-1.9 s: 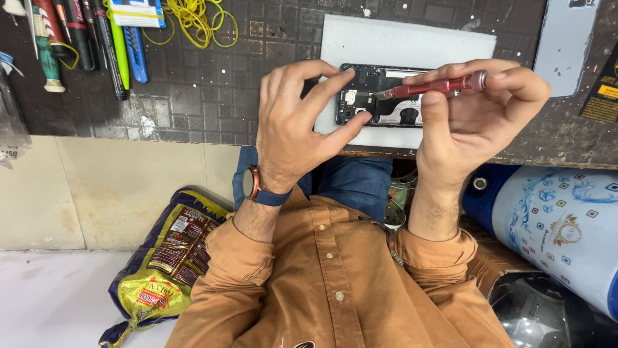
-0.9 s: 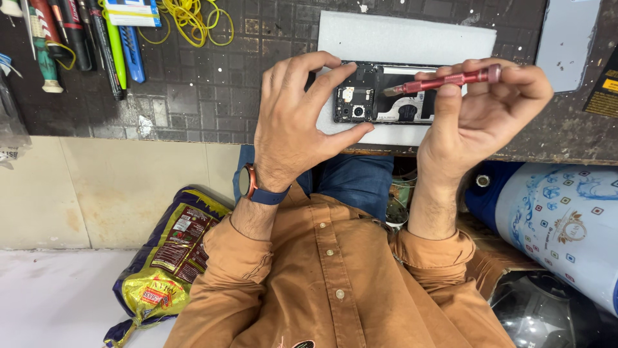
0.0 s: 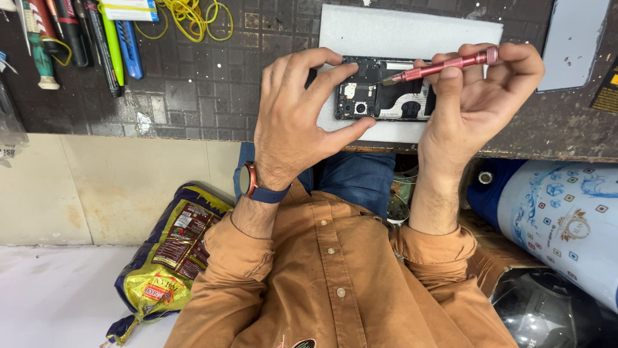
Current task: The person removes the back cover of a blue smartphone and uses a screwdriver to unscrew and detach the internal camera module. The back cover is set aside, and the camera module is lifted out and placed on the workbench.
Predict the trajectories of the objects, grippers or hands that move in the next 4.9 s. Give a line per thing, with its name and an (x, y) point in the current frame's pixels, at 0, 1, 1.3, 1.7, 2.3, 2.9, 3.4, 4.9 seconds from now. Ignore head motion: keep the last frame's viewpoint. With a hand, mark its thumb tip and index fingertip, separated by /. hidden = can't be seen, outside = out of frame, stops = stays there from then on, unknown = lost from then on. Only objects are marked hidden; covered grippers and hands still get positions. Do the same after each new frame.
red precision screwdriver: (439, 68) (402, 104) (404, 103) (410, 108) (398, 114) (429, 108) (428, 123) (603, 165)
left hand: (370, 121)/(350, 68) (369, 123)/(348, 69) (368, 122)/(347, 68) (368, 117)/(350, 71) (349, 103)/(346, 98) (344, 88)/(339, 82) (388, 118)/(394, 105) unknown
right hand: (451, 55)/(504, 45) (412, 117)/(417, 108) (413, 115)/(420, 106) (413, 114)/(420, 108) (411, 118)/(416, 115) (438, 114)/(437, 111) (440, 124)/(439, 123) (598, 177)/(572, 166)

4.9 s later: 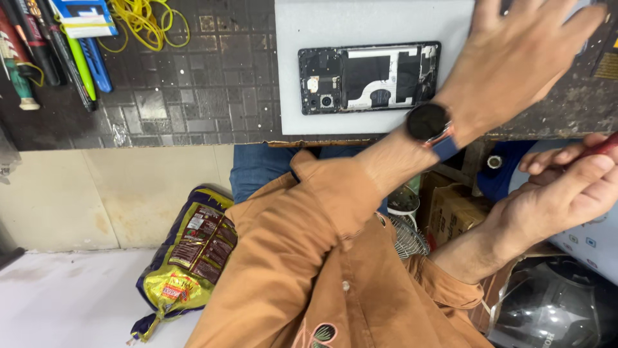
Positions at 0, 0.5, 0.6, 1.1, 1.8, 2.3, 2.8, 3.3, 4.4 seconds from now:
red precision screwdriver: (603, 150) (549, 142) (481, 133) (372, 77) (360, 63) (367, 57) (361, 63) (350, 43) (426, 19)
black camera module cover plate: (323, 80) (323, 80) (323, 80) (323, 80) (323, 80) (315, 95) (313, 95) (311, 96) (278, 90)
right hand: (597, 164)/(570, 153) (535, 146)/(506, 147) (475, 134)/(467, 130) (351, 85)/(370, 77) (353, 72)/(362, 77) (357, 67)/(363, 76) (346, 70)/(354, 77) (341, 59)/(335, 71) (419, 33)/(384, 58)

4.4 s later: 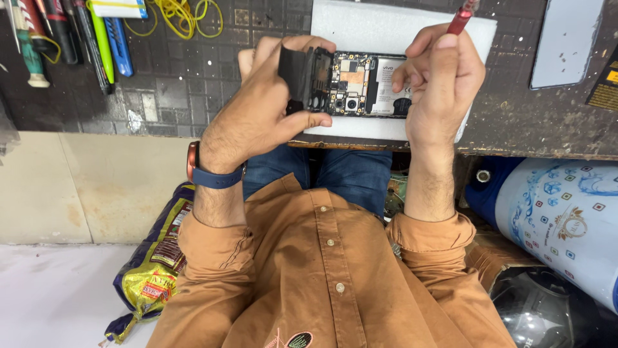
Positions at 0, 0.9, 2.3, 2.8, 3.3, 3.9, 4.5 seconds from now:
red precision screwdriver: (458, 24) (459, 30) (454, 31) (455, 32) (417, 102) outside (606, 21)
black camera module cover plate: (311, 79) (312, 80) (306, 52) (301, 50) (364, 97) (586, 24) (582, 8)
left hand: (334, 136)/(330, 71) (327, 135)/(328, 79) (308, 103)/(326, 56) (312, 110)/(324, 42) (364, 129)/(351, 58) (366, 126)/(343, 55) (354, 131)/(340, 47)
right hand: (451, 36)/(411, 58) (452, 35)/(413, 62) (446, 46)/(409, 69) (449, 38)/(411, 62) (393, 124)/(415, 105) (609, 45)/(605, 75) (574, 42)/(586, 29)

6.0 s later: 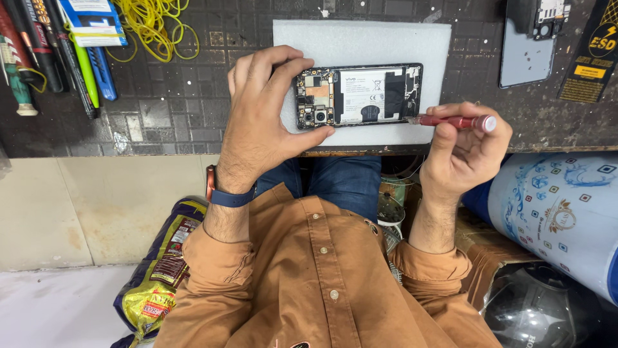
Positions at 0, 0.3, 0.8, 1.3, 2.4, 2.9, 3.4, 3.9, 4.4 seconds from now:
red precision screwdriver: (454, 122) (450, 129) (445, 130) (450, 127) (445, 124) (442, 125) (448, 127) stops
right hand: (442, 122)/(466, 109) (431, 118)/(450, 112) (434, 123)/(483, 127) (433, 123)/(479, 112) (417, 116)/(485, 105) (417, 105)/(481, 90) (434, 113)/(492, 110) (429, 123)/(473, 114) (432, 123)/(475, 115)

